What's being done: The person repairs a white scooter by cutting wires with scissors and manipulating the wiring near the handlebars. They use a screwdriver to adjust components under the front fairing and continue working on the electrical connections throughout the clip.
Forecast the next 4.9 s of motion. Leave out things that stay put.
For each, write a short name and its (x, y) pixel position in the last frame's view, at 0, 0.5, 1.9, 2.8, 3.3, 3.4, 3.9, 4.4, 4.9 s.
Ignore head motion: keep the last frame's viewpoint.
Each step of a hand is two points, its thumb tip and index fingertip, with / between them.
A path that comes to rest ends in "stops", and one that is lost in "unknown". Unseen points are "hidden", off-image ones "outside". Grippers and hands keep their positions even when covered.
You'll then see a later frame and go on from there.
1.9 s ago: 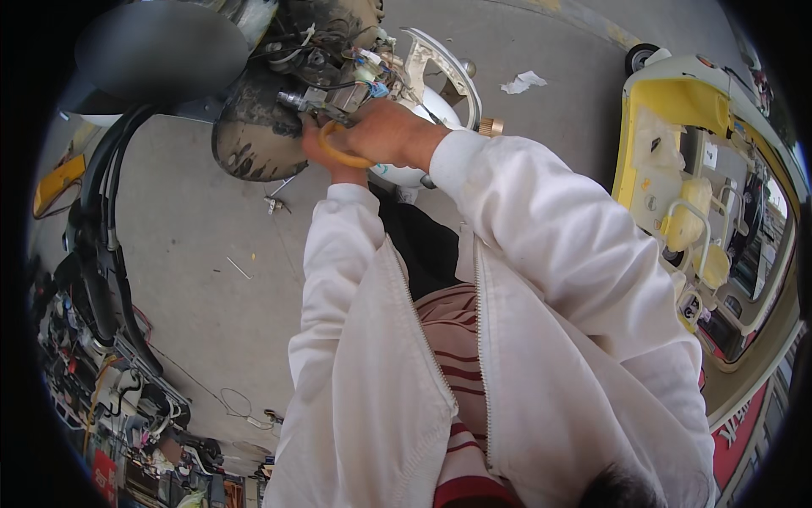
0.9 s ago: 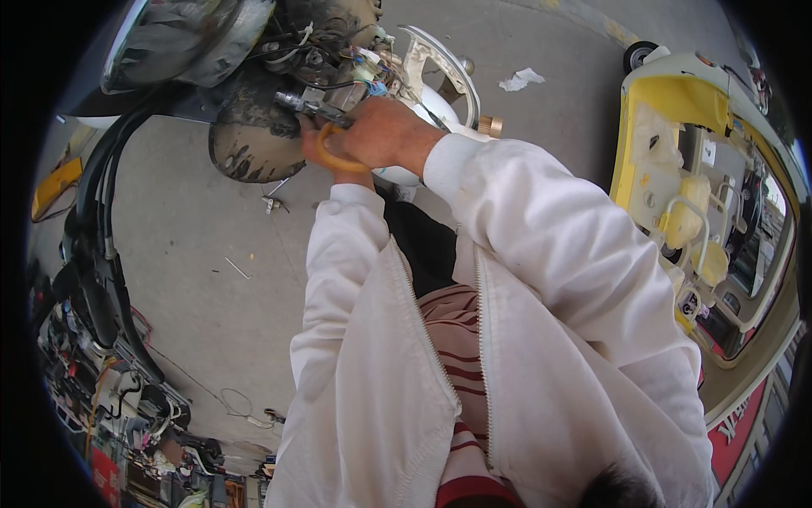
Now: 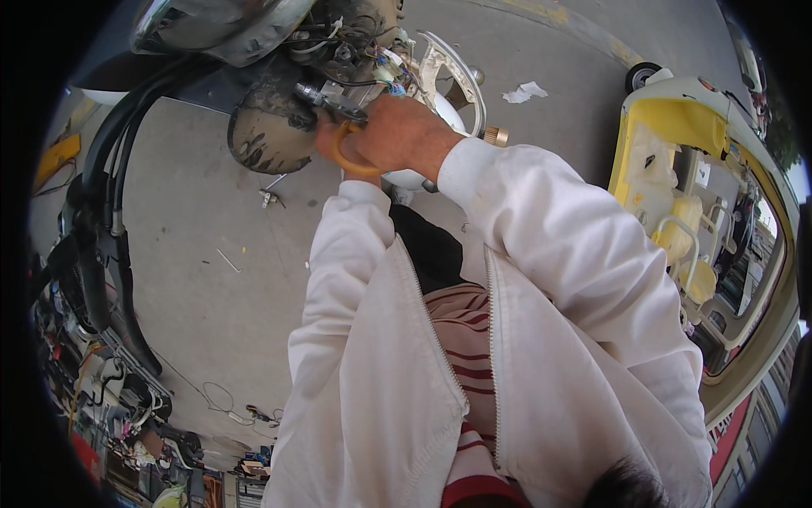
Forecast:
scissors with orange and red handles: (355, 121) (383, 134) (377, 123) (393, 116) (387, 110) stops
left hand: (321, 109)/(337, 97) (336, 108)/(332, 102) (328, 114)/(324, 106) (332, 111)/(321, 101) (331, 111)/(332, 104) (331, 111)/(332, 104) (332, 110)/(334, 102) (332, 110)/(326, 99) (332, 110)/(326, 99)
right hand: (355, 137)/(383, 138) (377, 164)/(394, 154) (391, 147)/(378, 119) (414, 146)/(392, 117) (407, 141)/(385, 115) stops

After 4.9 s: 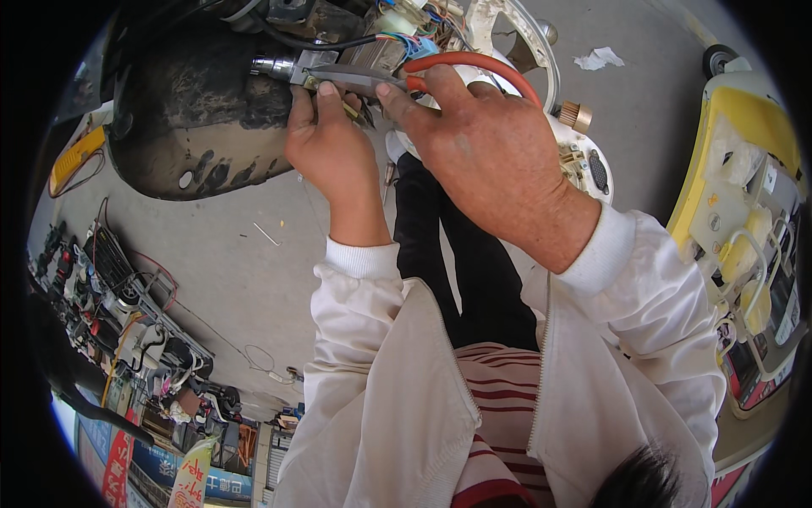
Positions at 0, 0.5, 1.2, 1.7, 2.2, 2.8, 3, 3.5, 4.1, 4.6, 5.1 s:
scissors with orange and red handles: (405, 84) (403, 83) (374, 88) (387, 85) (386, 77) (369, 90) (375, 95) (382, 90) (445, 122) (488, 159) (464, 141)
small bent metal bracket: (349, 109) (348, 109) hidden hidden hidden hidden hidden hidden hidden (389, 140) (394, 161)
left hand: (326, 86)/(322, 70) (326, 86)/(317, 70) (338, 84)/(345, 68) (330, 95)/(310, 79) (337, 91)/(313, 81) (338, 81)/(326, 64) (338, 89)/(329, 71) (337, 89)/(334, 71) (322, 92)/(322, 76) (386, 155)/(378, 119) (392, 183)/(386, 137)
right hand: (449, 134)/(401, 94) (447, 134)/(399, 94) (387, 150)/(346, 99) (407, 146)/(371, 95) (431, 136)/(386, 89) (410, 148)/(360, 99) (406, 154)/(370, 104) (409, 150)/(376, 97) (467, 168)/(443, 112) (464, 180)/(458, 162) (423, 165)/(431, 129)

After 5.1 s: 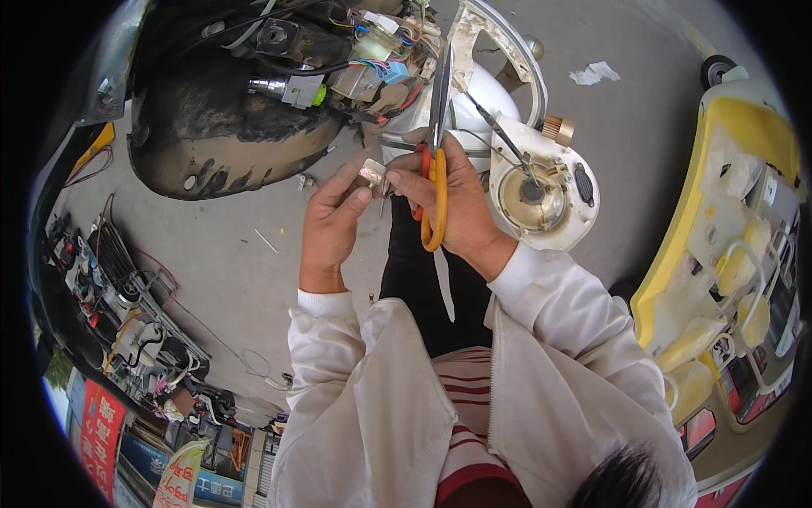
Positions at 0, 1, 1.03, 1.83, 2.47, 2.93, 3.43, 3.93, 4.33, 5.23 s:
scissors with orange and red handles: (435, 155) (386, 174) (384, 173) (397, 148) (396, 110) (389, 104) (370, 129) (396, 137) (377, 128) (408, 139)
small bent metal bracket: (372, 173) (343, 185) (340, 184) (340, 179) (342, 146) (333, 132) (328, 109) (334, 112) (347, 122) (371, 145)
left hand: (370, 193)/(368, 151) (335, 195)/(337, 174) (331, 194)/(335, 173) (351, 187)/(328, 172) (337, 166)/(327, 139) (329, 143)/(321, 127) (328, 127)/(319, 121) (335, 125)/(321, 119) (345, 138)/(336, 128) (369, 161)/(366, 157)
right hand: (396, 177)/(406, 144) (357, 193)/(352, 148) (354, 194)/(348, 147) (357, 173)/(370, 135) (351, 138)/(364, 102) (349, 120)/(365, 88) (335, 145)/(350, 99) (384, 135)/(383, 100) (357, 131)/(357, 105) (377, 149)/(386, 122)

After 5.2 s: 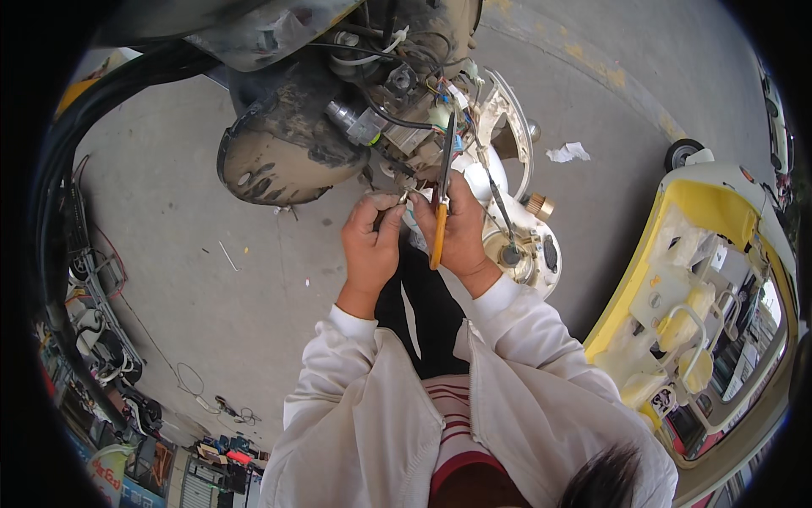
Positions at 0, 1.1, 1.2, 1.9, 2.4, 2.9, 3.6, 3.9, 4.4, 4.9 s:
scissors with orange and red handles: (443, 199) (420, 237) (423, 238) (435, 226) (436, 223) (437, 227) (458, 231) (456, 237) (468, 239) (457, 232)
small bent metal bracket: (406, 196) (386, 226) (387, 227) (399, 238) (401, 232) (403, 228) (414, 233) (416, 227) (417, 238) (418, 234)
left hand: (397, 208)/(394, 204) (374, 225)/(374, 217) (379, 227)/(377, 217) (389, 244)/(390, 237) (389, 236)/(390, 226) (388, 231)/(387, 223) (403, 236)/(401, 231) (403, 238)/(400, 231) (408, 245)/(405, 237) (404, 251)/(401, 243)
right hand: (413, 201)/(428, 180) (399, 238)/(413, 212) (400, 239)/(414, 214) (412, 232)/(417, 223) (416, 229)/(412, 231) (412, 241)/(407, 224) (429, 242)/(429, 218) (428, 245)/(429, 231) (441, 247)/(437, 223) (436, 235)/(432, 216)

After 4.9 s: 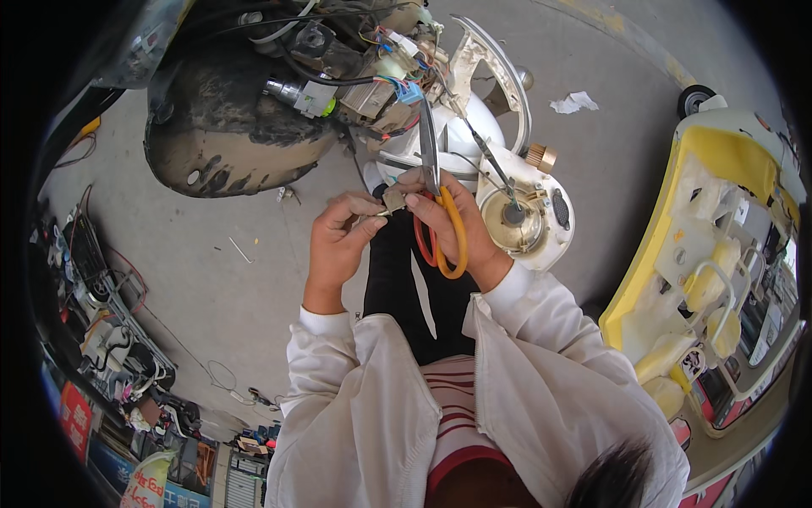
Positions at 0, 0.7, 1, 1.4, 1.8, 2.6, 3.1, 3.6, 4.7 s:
scissors with orange and red handles: (435, 193) (435, 203) (427, 210) (418, 203) (416, 197) (418, 153) (478, 193) (467, 213) (378, 184)
small bent metal bracket: (393, 201) (385, 200) (385, 208) (380, 208) (376, 199) (382, 147) (338, 121) (341, 102) (344, 193)
left hand: (382, 221)/(378, 212) (376, 216)/(373, 207) (370, 213)/(368, 207) (371, 213)/(368, 203) (368, 213)/(366, 192) (373, 163)/(370, 154) (338, 132)/(339, 125) (337, 116)/(339, 109) (338, 195)/(341, 185)
right hand: (410, 199)/(405, 179) (408, 217)/(402, 183) (405, 225)/(396, 195) (392, 218)/(395, 210) (386, 204)/(394, 204) (388, 156)/(393, 159) (451, 191)/(453, 187) (435, 217)/(440, 206) (366, 184)/(353, 161)

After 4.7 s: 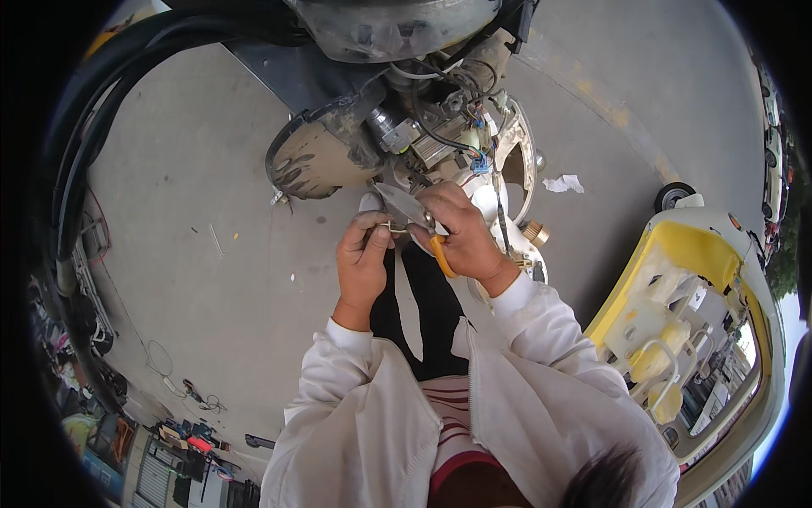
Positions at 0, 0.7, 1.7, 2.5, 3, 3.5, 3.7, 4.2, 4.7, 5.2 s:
scissors with orange and red handles: (430, 230) (431, 233) (416, 224) (418, 232) (415, 220) (422, 230) (432, 226) (426, 203) (423, 184) (428, 161)
small bent metal bracket: (395, 227) (398, 244) hidden hidden hidden hidden hidden hidden (392, 180) (397, 162)
left hand: (386, 227)/(389, 218) (413, 255)/(397, 233) (405, 248)/(401, 225) (405, 248)/(401, 221) (399, 239)/(396, 218) (404, 240)/(412, 221) (410, 241)/(414, 221) (410, 217)/(410, 200) (401, 190)/(395, 170) (395, 169)/(394, 150)
right hand: (417, 226)/(417, 204) (410, 242)/(419, 231) (406, 234)/(409, 233) (406, 240)/(410, 249) (404, 232)/(403, 233) (408, 234)/(413, 231) (418, 238)/(423, 232) (417, 216)/(421, 206) (413, 185)/(426, 176) (411, 158)/(419, 150)

